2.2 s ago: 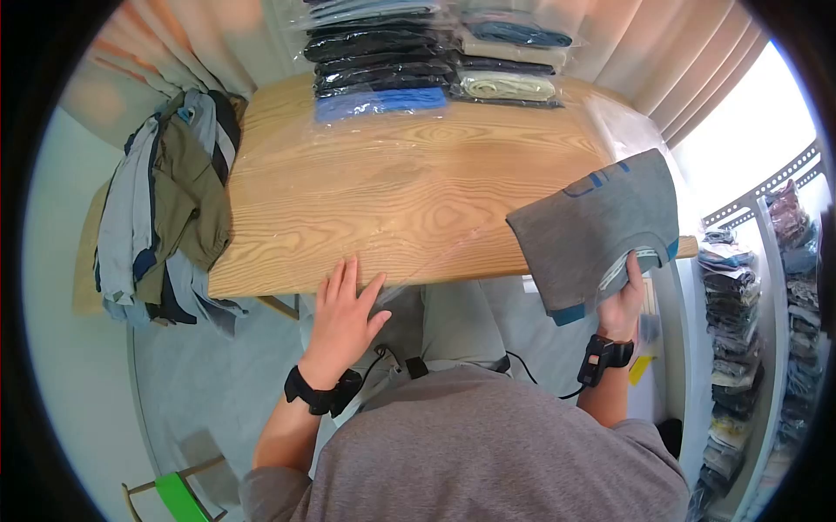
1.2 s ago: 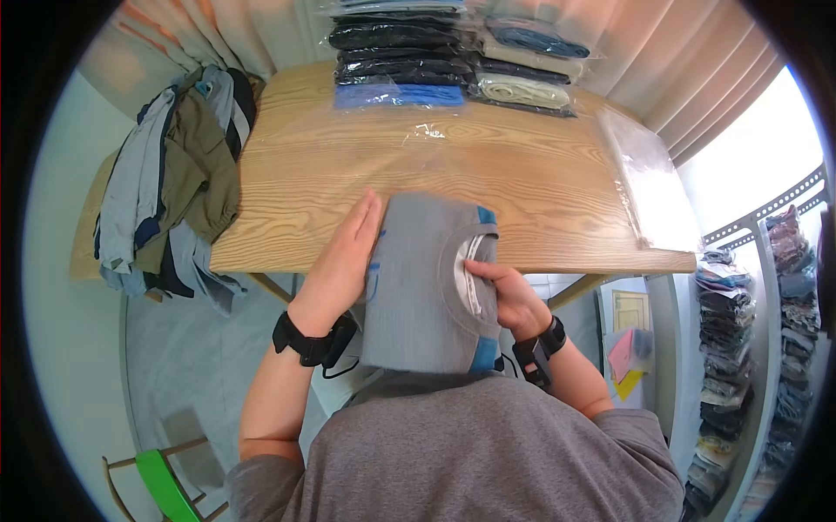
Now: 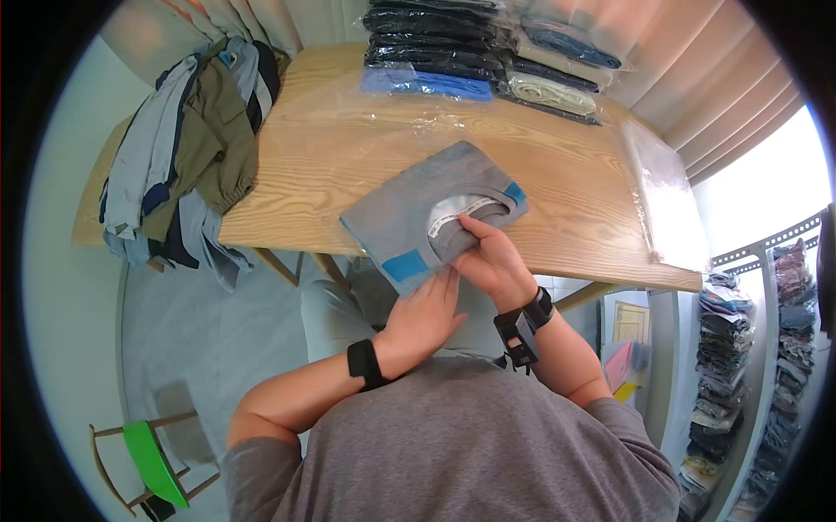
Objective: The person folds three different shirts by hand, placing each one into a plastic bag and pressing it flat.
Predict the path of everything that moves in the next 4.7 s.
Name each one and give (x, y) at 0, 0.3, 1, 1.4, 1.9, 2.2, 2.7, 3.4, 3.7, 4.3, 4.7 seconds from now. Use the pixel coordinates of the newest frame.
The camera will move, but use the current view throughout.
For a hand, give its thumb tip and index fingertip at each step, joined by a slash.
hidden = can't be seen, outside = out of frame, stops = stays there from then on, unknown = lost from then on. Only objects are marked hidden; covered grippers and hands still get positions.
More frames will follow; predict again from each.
grey T-shirt with blue patches: (431, 211) (419, 208) (422, 188) (406, 176) (427, 140) (423, 130) (441, 132) (435, 139) (435, 134) (438, 135) (443, 147)
clear plastic bag: (415, 196) (411, 191) (412, 188) (410, 195) (428, 192) (430, 189) (439, 193) (442, 197) (442, 198) (444, 209) (444, 224)
left hand: (463, 314)/(453, 275) (465, 293)/(439, 270) (440, 316)/(442, 276) (438, 297)/(437, 271) (434, 311)/(442, 285) (433, 310)/(444, 281) (433, 312)/(444, 285) (437, 312)/(451, 286) (437, 313)/(448, 286) (352, 197)/(352, 226) (345, 222)/(340, 241)
right hand: (463, 213)/(446, 209) (449, 211)/(431, 206) (432, 197)/(419, 193) (414, 192)/(402, 189) (436, 150)/(422, 140) (428, 142)/(414, 137) (442, 145)/(435, 145) (432, 159)/(426, 153) (444, 145)/(431, 145) (528, 192)/(528, 214) (536, 219)/(539, 242)

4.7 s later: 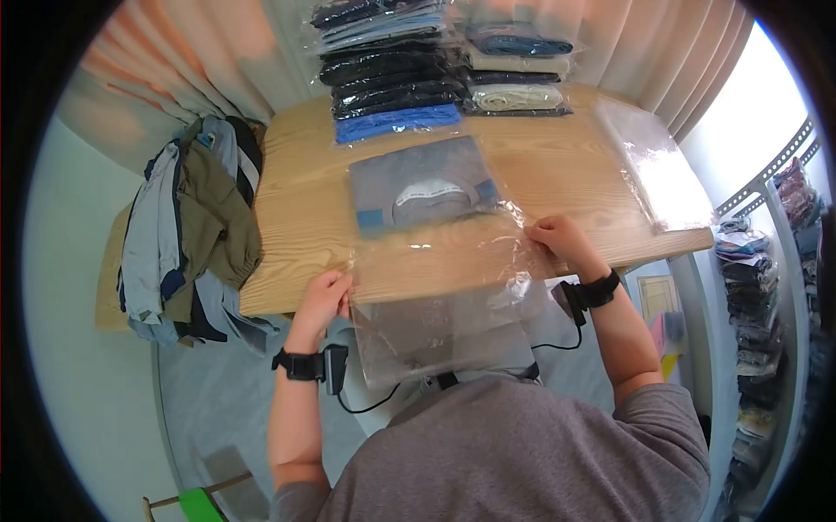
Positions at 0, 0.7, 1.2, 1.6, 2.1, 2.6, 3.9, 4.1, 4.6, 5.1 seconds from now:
grey T-shirt with blue patches: (422, 184) (426, 207) (428, 230) (437, 237) (435, 232) (432, 222) (429, 212) stops
clear plastic bag: (441, 256) (444, 267) (435, 266) (437, 236) (438, 229) (434, 217) (431, 208) stops
left hand: (351, 275)/(350, 293) (370, 301)/(375, 276) (341, 263)/(357, 282) (347, 244)/(357, 279) (349, 240)/(356, 277) (418, 234)/(410, 198) (424, 243)/(420, 204) unknown
right hand: (528, 227)/(537, 248) (520, 252)/(510, 245) (526, 229)/(525, 246) (524, 219)/(522, 245) (540, 218)/(548, 209) (448, 237)/(444, 205) (452, 243)/(441, 210) (449, 244)/(441, 208) unknown

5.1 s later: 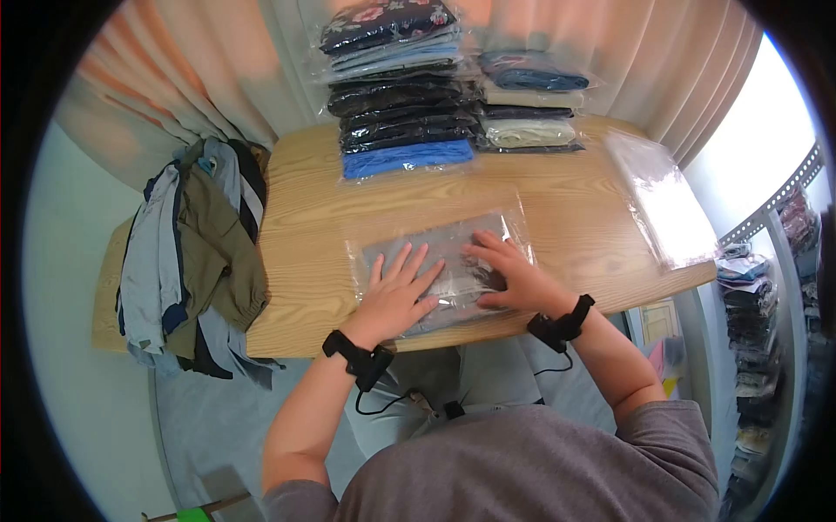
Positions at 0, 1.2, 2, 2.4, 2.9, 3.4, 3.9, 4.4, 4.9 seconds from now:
grey T-shirt with blue patches: (444, 269) (431, 259) (438, 295) (438, 291) (438, 287) (437, 291) (496, 306) (516, 312) (562, 278)
clear plastic bag: (444, 265) (433, 256) (437, 301) (440, 298) (439, 294) (439, 299) (497, 316) (514, 318) (558, 285)
left hand: (432, 300)/(437, 266) (340, 258)/(349, 254) (344, 280)/(348, 298) (345, 247)/(341, 263) (347, 244)/(339, 264) (345, 257)/(338, 277) (420, 288)/(408, 289) (439, 298)/(426, 300) (394, 295)/(394, 305)
right hand: (482, 294)/(468, 251) (503, 259)/(496, 238) (516, 261)/(522, 282) (517, 226)/(519, 247) (513, 227)/(513, 245) (526, 294)/(525, 307) (611, 312)/(599, 315) (564, 334)/(544, 330) (595, 272)/(592, 266)

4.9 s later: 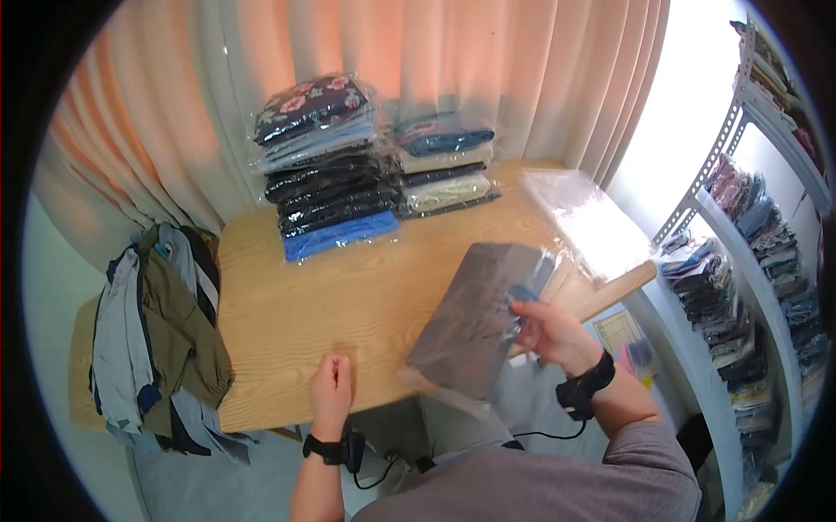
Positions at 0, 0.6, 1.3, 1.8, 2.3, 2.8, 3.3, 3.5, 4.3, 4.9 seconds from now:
grey T-shirt with blue patches: (481, 317) (449, 112) (443, 123) stops
clear plastic bag: (481, 324) (452, 111) (443, 121) stops
light blue polo shirt with bear print: (121, 339) (121, 339) (121, 339) (121, 339) (119, 351) (125, 331) (224, 386) (233, 388) (436, 279) (484, 280)
left hand: (343, 360)/(345, 369) (353, 366)/(349, 369) (354, 366)/(350, 369) (254, 352)/(256, 352) (166, 375)/(158, 373) (235, 286)/(228, 265) (456, 387)/(469, 358) (366, 423)/(353, 403) (253, 417)/(247, 395) (264, 232)/(284, 251)
right hand: (514, 305)/(511, 301) (467, 102)/(465, 106) (483, 142)/(477, 146) (418, 268)/(409, 271) (420, 271)/(414, 271) (419, 273)/(414, 275) (395, 339)/(370, 322) (402, 345)/(383, 343) (623, 172)/(607, 143) (642, 72)/(629, 59)

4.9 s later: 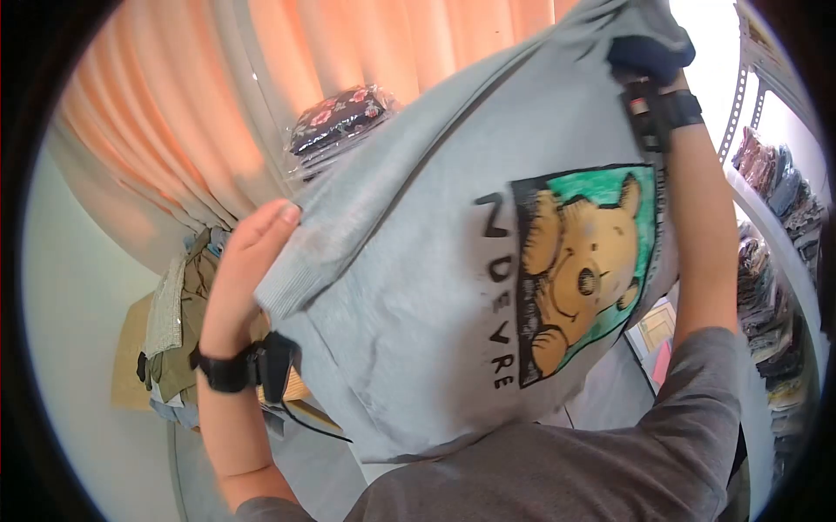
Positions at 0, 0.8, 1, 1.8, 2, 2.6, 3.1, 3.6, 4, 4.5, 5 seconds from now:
light blue polo shirt with bear print: (490, 254) (450, 304) (449, 302) (441, 304) (439, 301) (439, 299) (440, 302) (434, 308) (431, 315) (440, 322) (425, 297)
left hand: (291, 209)/(308, 224) (358, 303)/(357, 284) (346, 282)/(344, 275) (324, 266)/(321, 258) (319, 261)/(317, 255) (312, 264)/(303, 247) (315, 388)/(318, 395) (335, 399)/(343, 401) (329, 400)/(337, 392) (323, 405)/(331, 402) (308, 353)/(322, 345)
right hand: (625, 45)/(613, 35) (506, 231)/(507, 204) (515, 239)/(516, 221) (469, 210)/(484, 208) (477, 197)/(483, 197) (506, 193)/(498, 185) (566, 273)/(566, 277) (576, 315)/(581, 326) (536, 359)/(542, 334) (575, 340)/(564, 332) (527, 260)/(513, 264)

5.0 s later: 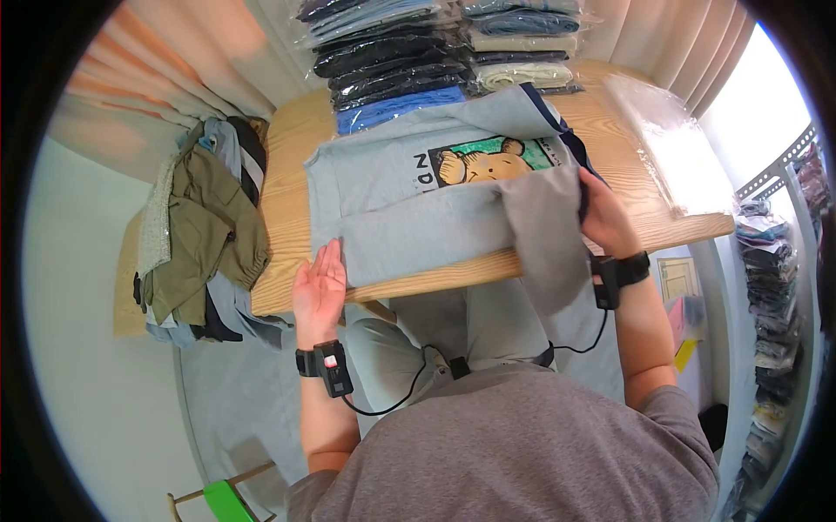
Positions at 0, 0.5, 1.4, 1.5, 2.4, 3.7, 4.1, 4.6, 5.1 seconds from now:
light blue polo shirt with bear print: (451, 196) (470, 196) (491, 181) (484, 179) (481, 175) (470, 185) (460, 188) (462, 196) (452, 192)
left hand: (302, 259)/(320, 248) (353, 252)/(364, 240) (530, 239)/(529, 195) (511, 225)/(518, 193) (449, 128)/(427, 122) (354, 252)/(370, 216) (364, 228)/(367, 209) (327, 235)/(339, 227) (330, 248)/(332, 237)
right hand: (581, 174)/(563, 174) (572, 278)/(575, 277) (549, 245)/(532, 211) (570, 226)/(560, 191) (601, 205)/(597, 201) stops

